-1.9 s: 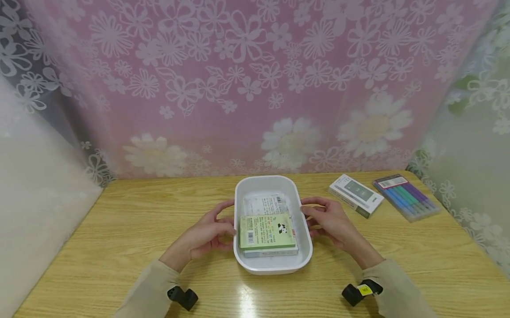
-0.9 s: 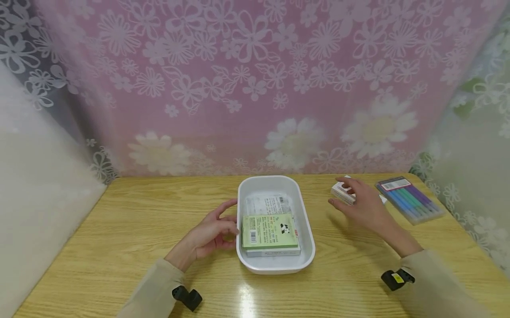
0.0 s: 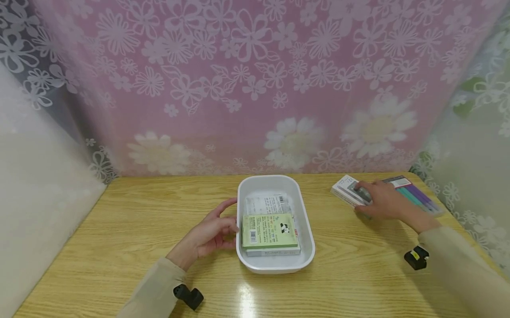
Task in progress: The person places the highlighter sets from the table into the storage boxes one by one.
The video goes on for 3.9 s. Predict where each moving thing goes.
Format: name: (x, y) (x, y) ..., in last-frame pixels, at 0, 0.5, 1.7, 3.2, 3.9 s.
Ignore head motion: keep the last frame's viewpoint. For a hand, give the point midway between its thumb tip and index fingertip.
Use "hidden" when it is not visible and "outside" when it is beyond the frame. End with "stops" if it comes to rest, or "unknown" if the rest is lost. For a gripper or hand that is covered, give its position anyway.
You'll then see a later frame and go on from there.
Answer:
white pen box with gray panel: (358, 193) (358, 193) (358, 188) (318, 187) (298, 185)
right hand: (358, 198) (358, 198) (359, 190) (323, 193) (306, 192)

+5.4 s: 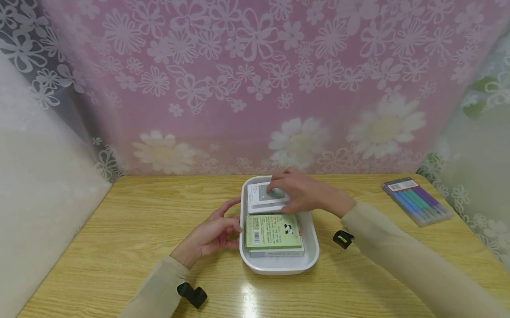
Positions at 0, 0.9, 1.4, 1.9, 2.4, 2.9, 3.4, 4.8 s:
right hand: (280, 201) (279, 205) (281, 204) (294, 194) (310, 190) (331, 188) (361, 185) (412, 195)

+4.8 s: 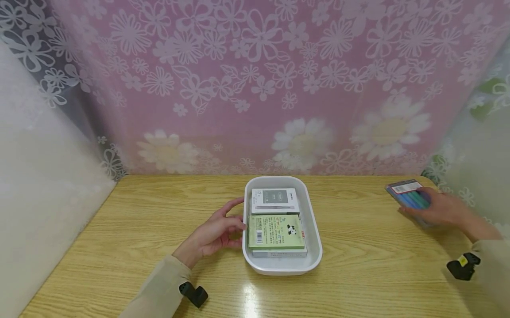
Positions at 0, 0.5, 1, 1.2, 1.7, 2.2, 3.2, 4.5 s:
clear pack of colored highlighters: (419, 203) (419, 204) (413, 201) (407, 199) (394, 194) (378, 197) (343, 206) (290, 223)
right hand: (417, 197) (417, 200) (411, 199) (404, 196) (390, 193) (376, 198) (343, 209) (292, 229)

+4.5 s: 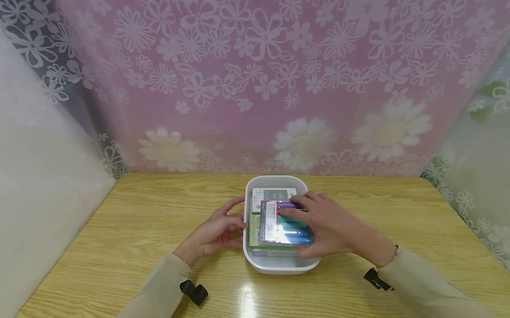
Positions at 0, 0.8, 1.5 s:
clear pack of colored highlighters: (292, 223) (279, 233) (280, 232)
right hand: (293, 229) (281, 239) (292, 230)

